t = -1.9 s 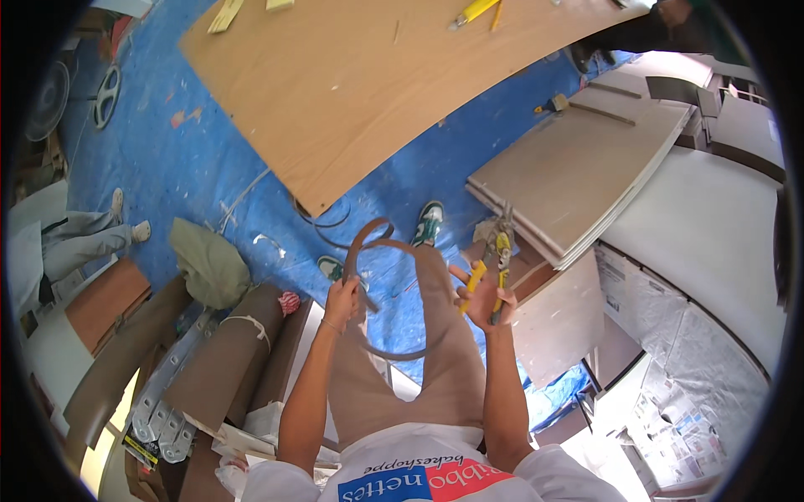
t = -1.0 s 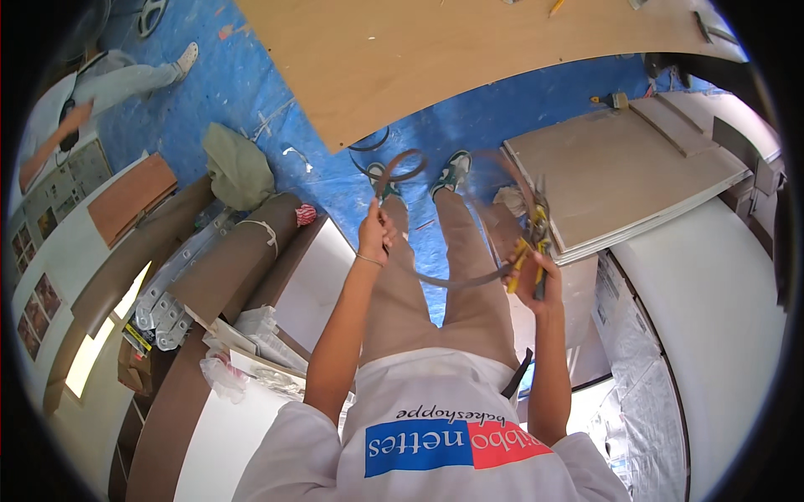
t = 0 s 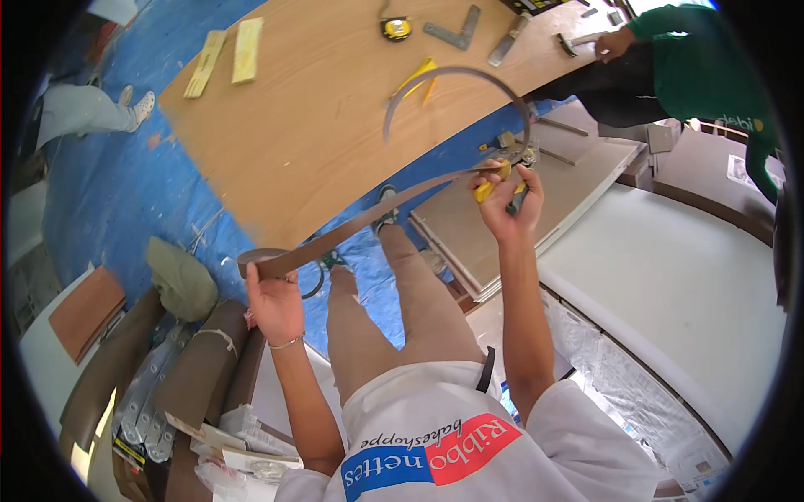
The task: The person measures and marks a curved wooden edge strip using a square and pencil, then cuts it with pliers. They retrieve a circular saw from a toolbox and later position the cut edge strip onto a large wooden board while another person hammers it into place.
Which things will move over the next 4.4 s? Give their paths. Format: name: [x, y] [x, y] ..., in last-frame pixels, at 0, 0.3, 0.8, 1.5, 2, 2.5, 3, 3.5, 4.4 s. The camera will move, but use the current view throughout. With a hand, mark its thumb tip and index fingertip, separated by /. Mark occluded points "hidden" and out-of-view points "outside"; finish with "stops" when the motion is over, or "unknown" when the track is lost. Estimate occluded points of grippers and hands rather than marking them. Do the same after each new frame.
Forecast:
brown edge banding strip: [402, 201] [489, 163] [522, 163] [484, 201] [424, 223] [473, 157] [459, 114] [458, 109] [459, 120]
yellow-handled tin snips: [509, 173] [565, 176] [589, 195] [576, 212] [561, 222] [527, 225] [500, 219] [508, 180] [522, 168]
left hand: [248, 268]/[262, 260] [322, 196]/[338, 187] [365, 166]/[380, 164] [341, 208]/[354, 194] [396, 238]/[401, 241] [447, 166]/[461, 171] [404, 135]/[412, 134] [403, 127]/[410, 127] [405, 136]/[412, 135]
right hand: [523, 172]/[511, 164] [570, 171]/[563, 165] [592, 194]/[585, 182] [584, 212]/[573, 195] [576, 231]/[554, 198] [516, 258]/[500, 216] [505, 266]/[491, 229] [520, 223]/[503, 192] [532, 211]/[518, 174]

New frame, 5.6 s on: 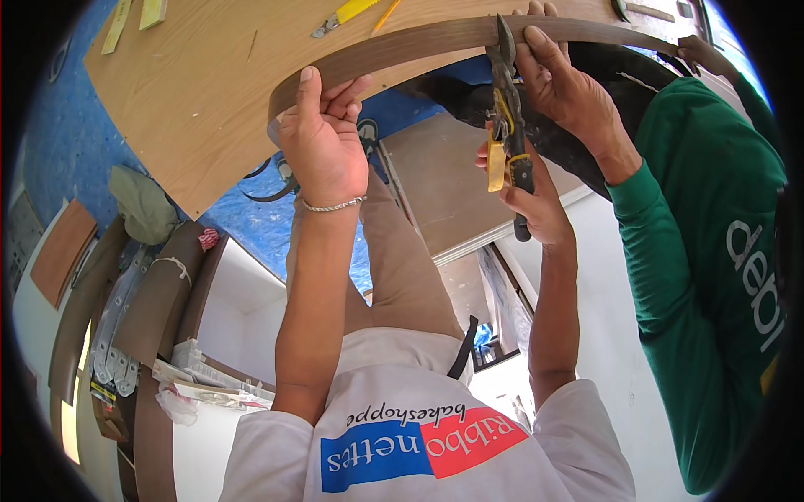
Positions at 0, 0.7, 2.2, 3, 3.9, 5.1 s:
brown edge banding strip: [396, 49] [400, 48] [397, 54] [387, 54] [381, 56] [235, 129]
yellow-handled tin snips: [509, 125] [512, 124] [484, 122] [489, 116] [486, 113] [363, 194]
left hand: [307, 70]/[323, 63] [315, 68]/[329, 60] [298, 83]/[316, 74] [297, 84]/[306, 75] [292, 85]/[305, 79] [223, 164]/[246, 146]
right hand: [506, 198]/[489, 131] [508, 198]/[490, 132] [485, 193]/[477, 141] [492, 184]/[482, 127] [489, 174]/[481, 140] [346, 225]/[363, 184]

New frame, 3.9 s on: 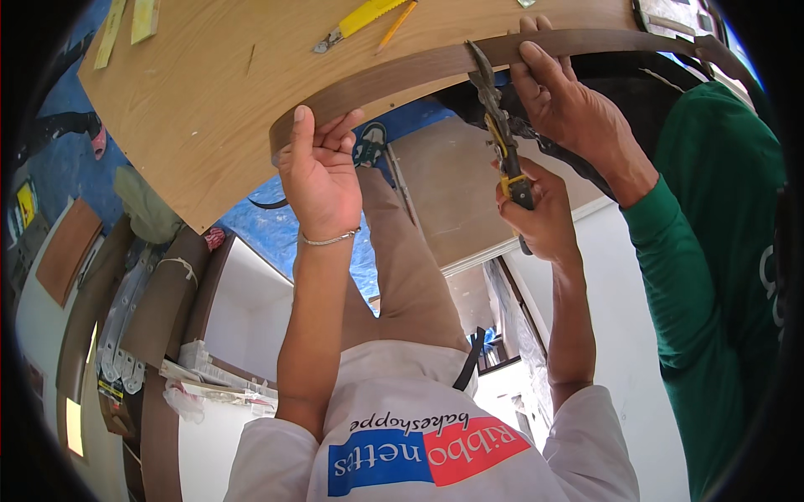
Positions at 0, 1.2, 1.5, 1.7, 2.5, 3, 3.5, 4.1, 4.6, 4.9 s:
brown edge banding strip: [389, 78] [236, 158] [293, 175] [349, 220] stops
yellow-handled tin snips: [500, 138] [371, 219] [394, 259] [391, 283] [400, 318] [431, 318] [415, 340] [424, 301] [419, 294] [416, 291]
left hand: [294, 113]/[307, 104] [225, 199]/[248, 179] [287, 261]/[302, 236] [254, 264]/[256, 249] [265, 289]/[265, 274] [254, 281]/[253, 266] [228, 241]/[229, 227] [214, 234]/[213, 228] [210, 249]/[212, 247] [203, 244]/[208, 242]
right hand: [499, 204]/[493, 165] [354, 249]/[371, 208] [381, 298]/[397, 258] [379, 323]/[396, 284] [409, 347]/[432, 314] [422, 349]/[454, 319] [399, 367]/[439, 339] [404, 326]/[433, 310] [378, 313]/[384, 315] [382, 310]/[391, 309]

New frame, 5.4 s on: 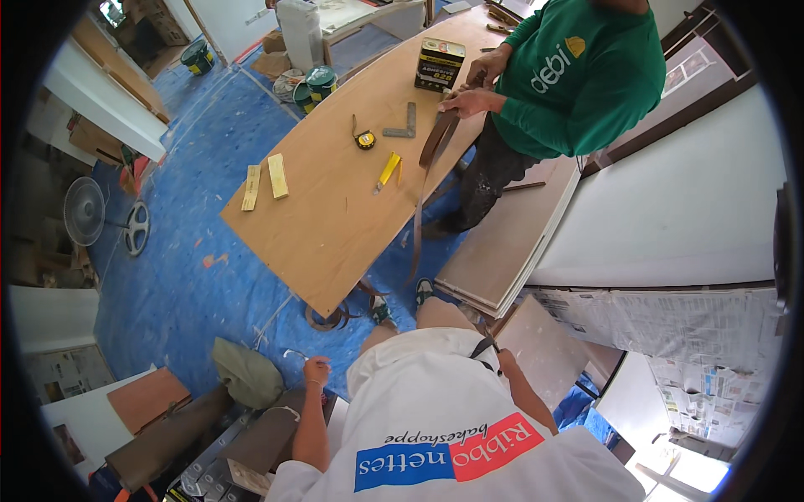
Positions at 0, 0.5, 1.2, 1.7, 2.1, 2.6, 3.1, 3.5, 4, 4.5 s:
brown edge banding strip: [417, 238] [417, 238] [407, 222] [427, 228] [420, 224] [421, 227] [419, 228] [419, 229] stops
yellow-handled tin snips: [492, 341] [511, 325] [532, 281] [502, 280] [479, 259] [465, 248] [459, 241] stops
left hand: [325, 363]/[328, 359] [352, 355]/[352, 349] [398, 219]/[394, 216] [425, 229]/[419, 241] [414, 224]/[413, 236] [413, 224]/[415, 237] [412, 225]/[413, 238] stops
right hand: [486, 354]/[496, 356] [508, 339]/[518, 337] [539, 301]/[544, 279] [521, 302]/[509, 274] [495, 280]/[480, 259] [482, 267]/[467, 247] [475, 259]/[460, 240] [473, 256]/[460, 235] [469, 262]/[466, 227] [471, 262]/[462, 237]

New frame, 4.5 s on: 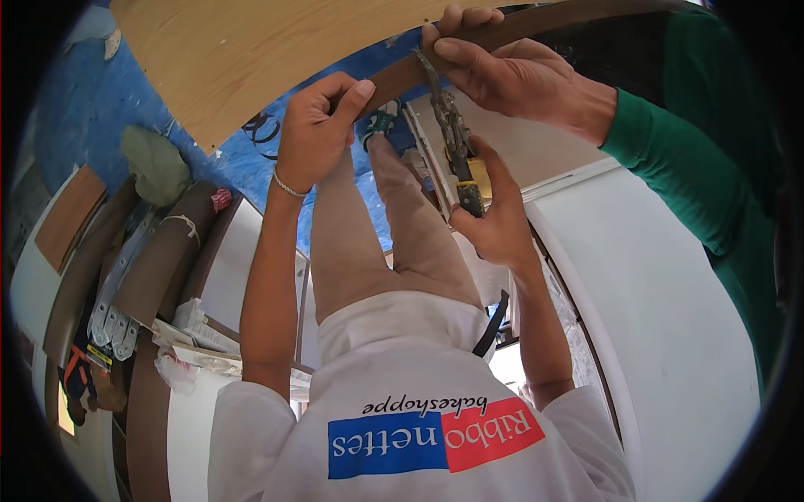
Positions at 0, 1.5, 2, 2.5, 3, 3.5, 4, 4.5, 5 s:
brown edge banding strip: [392, 82] [390, 93] [392, 90] [374, 99] [367, 109] [277, 141] [209, 165] [214, 136] [232, 114]
yellow-handled tin snips: [455, 138] [457, 136] [457, 130] [438, 141] [436, 148] [395, 158] [259, 75] [286, 11] [238, 34]
left hand: [369, 82]/[366, 109] [363, 89]/[358, 112] [364, 85]/[360, 106] [358, 91]/[357, 109] [346, 105]/[343, 121] [260, 150]/[261, 157] [253, 205]/[248, 208] [246, 193]/[247, 181] [254, 149]/[256, 139]
right hand: [457, 209]/[474, 140] [470, 199]/[472, 148] [467, 195]/[475, 147] [454, 205]/[476, 153] [453, 202]/[465, 160] [406, 212]/[415, 160] [276, 116]/[291, 63] [276, 55]/[312, 14] [234, 81]/[251, 40]

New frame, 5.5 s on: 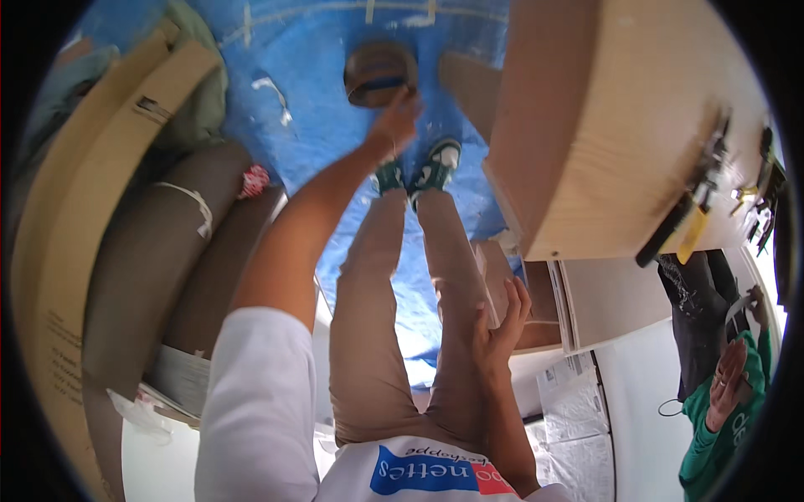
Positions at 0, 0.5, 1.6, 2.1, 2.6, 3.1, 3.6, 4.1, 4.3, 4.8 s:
brown edge banding strip: [379, 75] [387, 100] hidden hidden hidden hidden hidden hidden hidden hidden
left hand: [408, 142]/[405, 135] [343, 238]/[340, 224] [442, 426]/[436, 422] [440, 441]/[440, 438] [406, 451]/[406, 450] [398, 458]/[397, 459] [391, 457]/[390, 457] [401, 435]/[403, 435] [394, 423]/[397, 424] [404, 418]/[413, 415]
right hand: [484, 308]/[506, 286] [478, 386]/[482, 381] [402, 464]/[397, 459] [367, 445]/[364, 440] [353, 439]/[352, 436] [395, 459]/[398, 455] [386, 459]/[390, 453] [382, 432]/[380, 427] [378, 409]/[368, 407] [383, 412]/[380, 406]

